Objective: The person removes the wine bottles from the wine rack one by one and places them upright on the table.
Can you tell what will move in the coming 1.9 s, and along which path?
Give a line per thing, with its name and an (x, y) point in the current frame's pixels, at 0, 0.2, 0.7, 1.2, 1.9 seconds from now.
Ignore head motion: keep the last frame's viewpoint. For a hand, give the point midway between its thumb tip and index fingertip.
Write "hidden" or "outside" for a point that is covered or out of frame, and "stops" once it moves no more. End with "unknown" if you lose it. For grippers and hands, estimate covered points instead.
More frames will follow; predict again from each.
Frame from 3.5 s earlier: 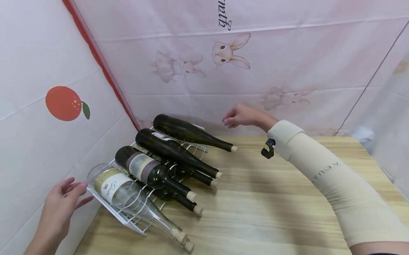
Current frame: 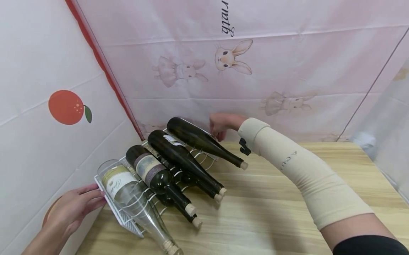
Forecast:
white wire wine rack: (160, 178) (160, 178) (164, 177) (168, 174) (174, 171)
dark olive green wine bottle: (199, 140) (200, 140) (204, 142) (207, 142) (215, 143)
left hand: (100, 188) (101, 187) (104, 183) (107, 178) (116, 170)
right hand: (212, 136) (213, 137) (216, 139) (220, 141) (227, 144)

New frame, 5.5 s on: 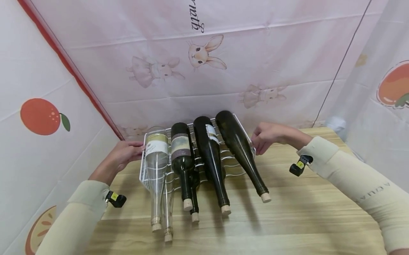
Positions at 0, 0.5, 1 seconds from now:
white wire wine rack: (196, 154) (201, 153) (205, 150)
dark olive green wine bottle: (236, 145) (243, 144) (246, 145)
left hand: (143, 146) (150, 143) (154, 139)
right hand: (250, 146) (256, 147) (259, 147)

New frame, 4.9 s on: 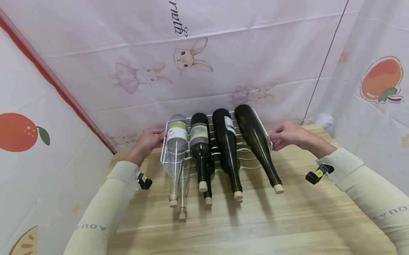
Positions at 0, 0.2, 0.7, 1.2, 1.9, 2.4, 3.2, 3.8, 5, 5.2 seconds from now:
dark olive green wine bottle: (254, 138) (254, 138) (254, 139) (254, 139) (254, 139) (254, 139) (254, 138) (254, 138) (258, 129) (258, 127)
right hand: (266, 141) (266, 141) (265, 137) (264, 137) (256, 139) (248, 142) (248, 145) (248, 143) (253, 127) (251, 126)

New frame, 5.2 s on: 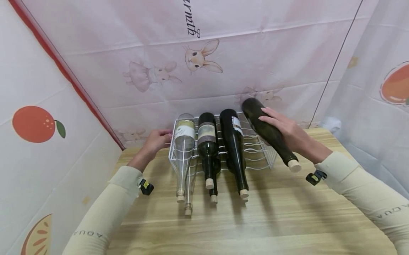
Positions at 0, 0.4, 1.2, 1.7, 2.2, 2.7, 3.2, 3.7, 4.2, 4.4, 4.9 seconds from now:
dark olive green wine bottle: (266, 127) (265, 125) (266, 121) (263, 119) (261, 116) (254, 117) (249, 119) (248, 121) (247, 121) (247, 121) (243, 124)
left hand: (169, 132) (166, 129) (173, 125) (183, 123) (191, 123) (200, 123) (210, 121) (217, 122) (221, 122) stops
right hand: (260, 126) (257, 123) (254, 119) (252, 117) (249, 115) (241, 118) (236, 119) (232, 121) (229, 121) (228, 121) (226, 124)

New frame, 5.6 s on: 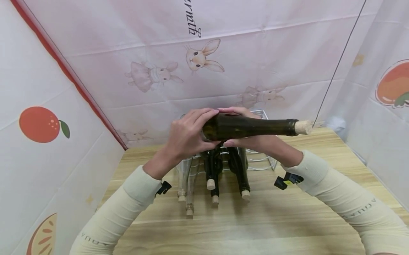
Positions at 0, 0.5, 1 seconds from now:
dark olive green wine bottle: (238, 127) (223, 126) (201, 116)
left hand: (214, 127) (204, 128) (186, 121)
right hand: (221, 126) (224, 129) (234, 137)

